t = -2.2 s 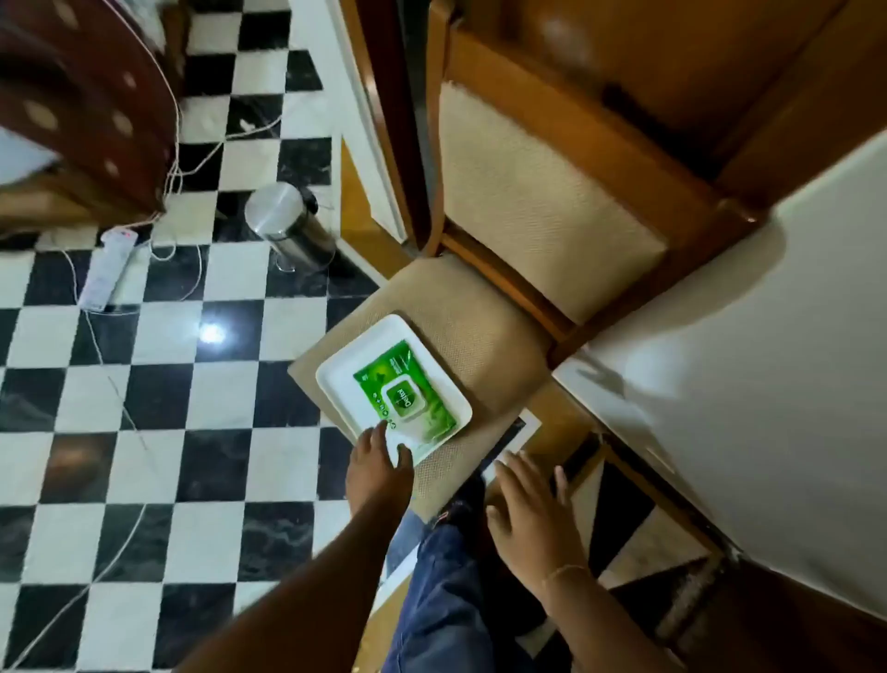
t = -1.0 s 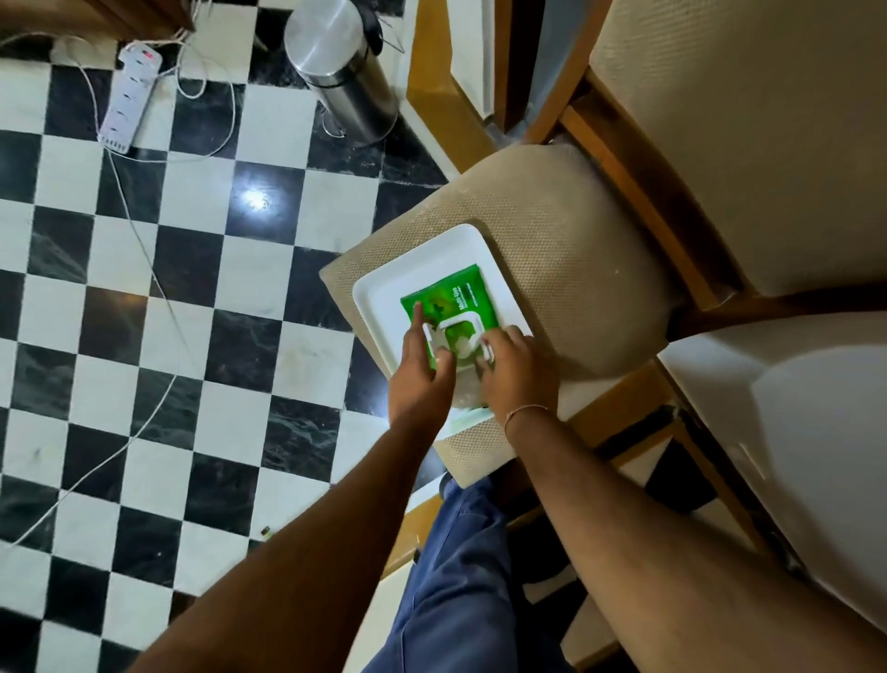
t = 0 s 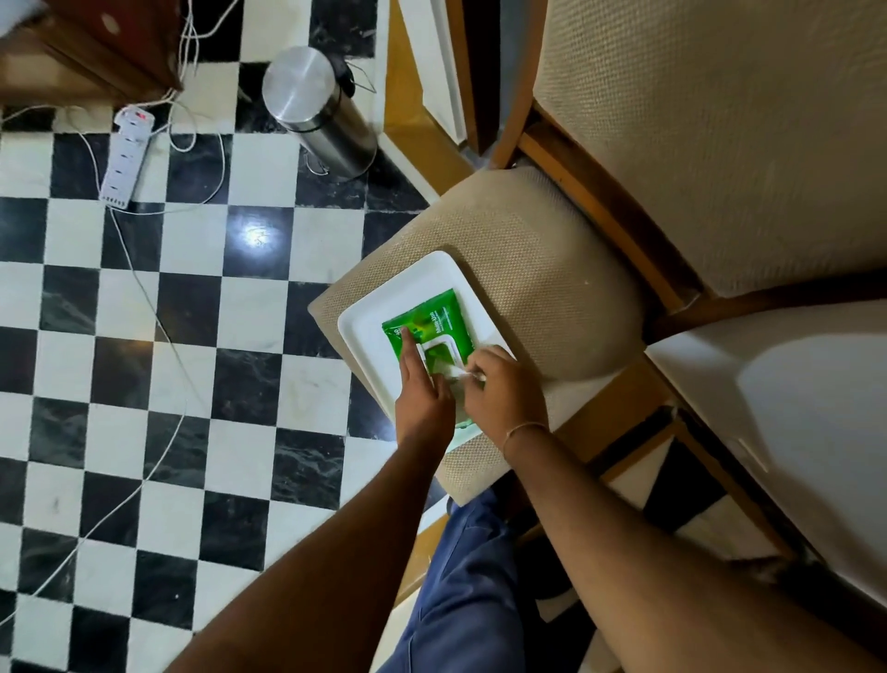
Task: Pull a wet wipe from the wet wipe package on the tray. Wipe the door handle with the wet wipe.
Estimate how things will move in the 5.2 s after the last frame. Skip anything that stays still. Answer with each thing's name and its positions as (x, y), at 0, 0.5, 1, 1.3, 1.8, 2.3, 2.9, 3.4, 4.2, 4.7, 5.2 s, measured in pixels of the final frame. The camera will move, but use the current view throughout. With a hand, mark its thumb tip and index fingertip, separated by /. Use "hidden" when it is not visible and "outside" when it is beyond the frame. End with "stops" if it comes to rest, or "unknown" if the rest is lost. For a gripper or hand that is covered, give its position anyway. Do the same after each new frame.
white wet wipe: (462, 372) (531, 393) outside hidden hidden hidden hidden hidden hidden hidden hidden
green wet wipe package with flip lid: (438, 355) (446, 364) (480, 406) (480, 406) hidden hidden hidden hidden hidden hidden hidden
left hand: (437, 377)/(405, 328) (444, 372)/(408, 333) outside unknown
right hand: (472, 377)/(470, 379) (545, 432)/(558, 447) outside unknown

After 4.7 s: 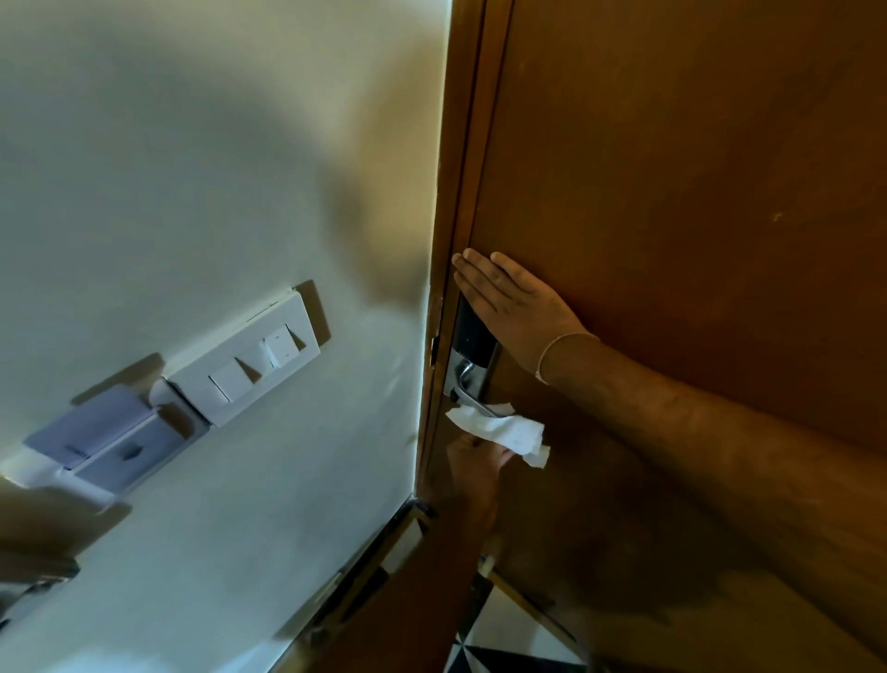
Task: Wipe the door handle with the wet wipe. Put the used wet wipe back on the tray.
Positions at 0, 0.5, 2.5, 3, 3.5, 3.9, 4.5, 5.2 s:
white wet wipe: (502, 432) (502, 427) (505, 435) (469, 427) (430, 418) (367, 531) outside outside
right hand: (494, 320)/(456, 268) (493, 315)/(458, 261) (490, 320)/(453, 272) (491, 313)/(452, 266) (487, 320)/(453, 267) (407, 487)/(398, 482) outside outside

